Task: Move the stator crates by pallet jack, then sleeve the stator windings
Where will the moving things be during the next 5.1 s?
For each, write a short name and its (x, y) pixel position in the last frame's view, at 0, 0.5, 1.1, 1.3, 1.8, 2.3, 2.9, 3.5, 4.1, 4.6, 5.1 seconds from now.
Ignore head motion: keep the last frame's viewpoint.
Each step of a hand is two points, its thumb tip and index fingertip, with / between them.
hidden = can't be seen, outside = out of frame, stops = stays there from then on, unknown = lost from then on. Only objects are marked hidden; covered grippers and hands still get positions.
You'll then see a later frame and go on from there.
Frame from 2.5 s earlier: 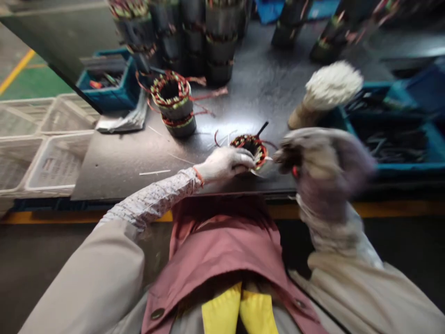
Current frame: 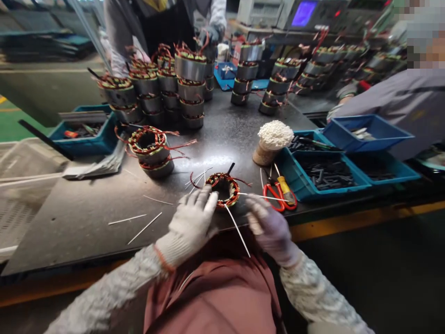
white tie strip: hidden hidden hidden hidden hidden (243, 216) (239, 218) (223, 200) (228, 212) (229, 212) (232, 208)
left hand: (211, 218)/(215, 195) (208, 200)/(214, 203) (213, 210)/(222, 204) (215, 212)/(221, 205) (217, 210)/(223, 204) (221, 208)/(224, 200) (220, 207)/(227, 191) (221, 205)/(226, 187) (222, 205)/(230, 204) stops
right hand: (245, 214)/(239, 201) (257, 188)/(250, 179) (268, 154)/(277, 145) (268, 151)/(273, 146) (291, 129)/(293, 131) (257, 227)/(260, 227) (252, 263)/(251, 260) (230, 226)/(228, 224) (226, 213)/(226, 215) (226, 211)/(226, 215) (225, 207)/(227, 210)

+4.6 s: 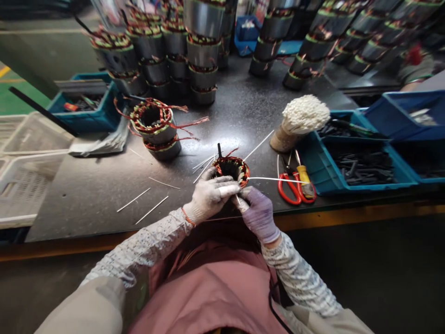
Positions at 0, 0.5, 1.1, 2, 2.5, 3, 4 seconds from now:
wound stator with black sleeve: (231, 174) (232, 176) (230, 179) (214, 183) (217, 182) (216, 185) (215, 185)
red-handled scissors: (293, 185) (293, 185) (293, 185) (293, 185) (284, 190) (276, 199) (258, 221)
white tie strip: (238, 199) (241, 196) (244, 200) (250, 208) (250, 208) (250, 208) hidden
left hand: (232, 191)/(240, 192) (232, 192)/(240, 192) (227, 197)/(234, 192) (213, 201)/(216, 193) (222, 200)/(223, 192) (217, 201)/(219, 196) (211, 203)/(215, 199)
right hand: (235, 199)/(235, 203) (234, 195)/(236, 198) (262, 158)/(257, 166) (308, 185)/(310, 182) (288, 198)/(291, 179) unknown

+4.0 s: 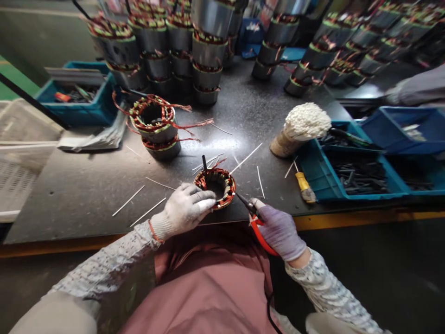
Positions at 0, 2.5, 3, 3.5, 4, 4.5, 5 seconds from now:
wound stator with black sleeve: (215, 188) (123, 149) stops
wound stator with long red leads: (154, 119) (200, 163) (213, 185) (216, 184) (218, 182) (221, 182) (222, 183)
red-handled scissors: (257, 225) (263, 185) stops
white tie strip: hidden hidden hidden (256, 199) (232, 221) (222, 200) (227, 205)
left hand: (210, 206)/(214, 203) (205, 191)/(219, 179) (230, 202)/(239, 203) (207, 208)/(210, 194) (211, 202)/(222, 183) (219, 202)/(223, 178) (221, 202)/(228, 201)
right hand: (254, 212)/(248, 198) (295, 138)/(305, 133) (319, 127)/(323, 129) (271, 250)/(269, 241) (250, 271)/(243, 269) (228, 220)/(226, 216) (225, 209)/(226, 212)

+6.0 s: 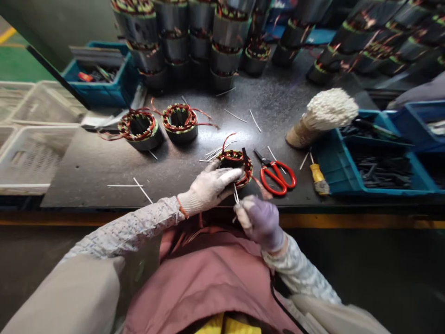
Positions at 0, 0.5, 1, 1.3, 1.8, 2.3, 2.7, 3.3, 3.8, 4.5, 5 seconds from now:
white tie strip: (236, 195) (244, 196) (231, 205) (233, 206) (255, 162) (289, 168) stops
white tie strip: hidden hidden hidden hidden hidden hidden hidden hidden hidden (252, 192) (240, 199)
left hand: (233, 188)/(241, 176) (235, 191)/(243, 181) (238, 190)/(243, 187) (239, 191)/(244, 188) (234, 194)/(238, 173) (219, 180)/(225, 187) (210, 170)/(229, 175) (221, 176)/(237, 180) (228, 179)/(240, 171) (237, 181)/(244, 175) (240, 182)/(247, 173)
right hand: (242, 200)/(242, 203) (252, 218)/(259, 216) (232, 214)/(235, 234) (254, 218)/(250, 209) (243, 167)/(239, 175) (235, 190)/(229, 185) (325, 125)/(347, 116) (319, 123)/(331, 123) (381, 88)/(361, 98) (258, 235)/(254, 234) (251, 233)/(249, 230)

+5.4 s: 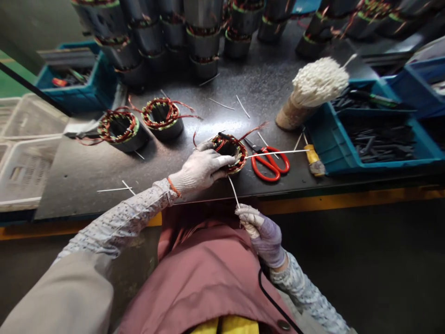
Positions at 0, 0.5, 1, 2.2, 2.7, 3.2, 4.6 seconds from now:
wound stator with long red leads: (227, 154) (227, 154) (227, 155) (224, 153) (222, 161) (224, 155) (228, 155)
white tie strip: (234, 192) (233, 192) (231, 183) hidden (278, 156) stops
white tie strip: (350, 60) (350, 60) (350, 60) (350, 60) (346, 62) (274, 149) (236, 193)
left hand: (229, 173)/(236, 162) (228, 172)/(234, 161) (228, 172)/(234, 164) (227, 174)/(235, 173) (208, 170)/(222, 172) (218, 171)/(228, 168) (228, 175)/(235, 159)
right hand: (245, 222)/(241, 220) (243, 222)/(238, 220) (234, 190)/(234, 189) (236, 172)/(238, 191) (341, 63)/(343, 62) (282, 202)/(268, 198) (245, 228)/(242, 224)

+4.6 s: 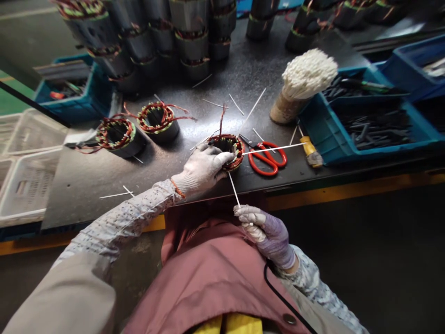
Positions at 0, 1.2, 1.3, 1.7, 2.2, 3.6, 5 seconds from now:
wound stator with long red leads: (225, 153) (224, 153) (224, 154) (224, 155) (223, 154) (223, 157) (217, 162)
red-handled scissors: (265, 156) (265, 156) (265, 156) (265, 156) (265, 156) (265, 156) (261, 187)
white tie strip: (234, 189) (227, 161) (228, 161) (229, 174) (230, 177) (243, 173) hidden
left hand: (226, 172)/(232, 157) (224, 170)/(226, 152) (222, 169)/(225, 151) (222, 169)/(228, 162) (223, 169)/(229, 163) (222, 179)/(228, 163) (219, 184)/(223, 172)
right hand: (246, 224)/(242, 219) (223, 177)/(223, 187) (225, 177)/(222, 183) (226, 178)/(226, 183) (225, 178)/(229, 187) unknown

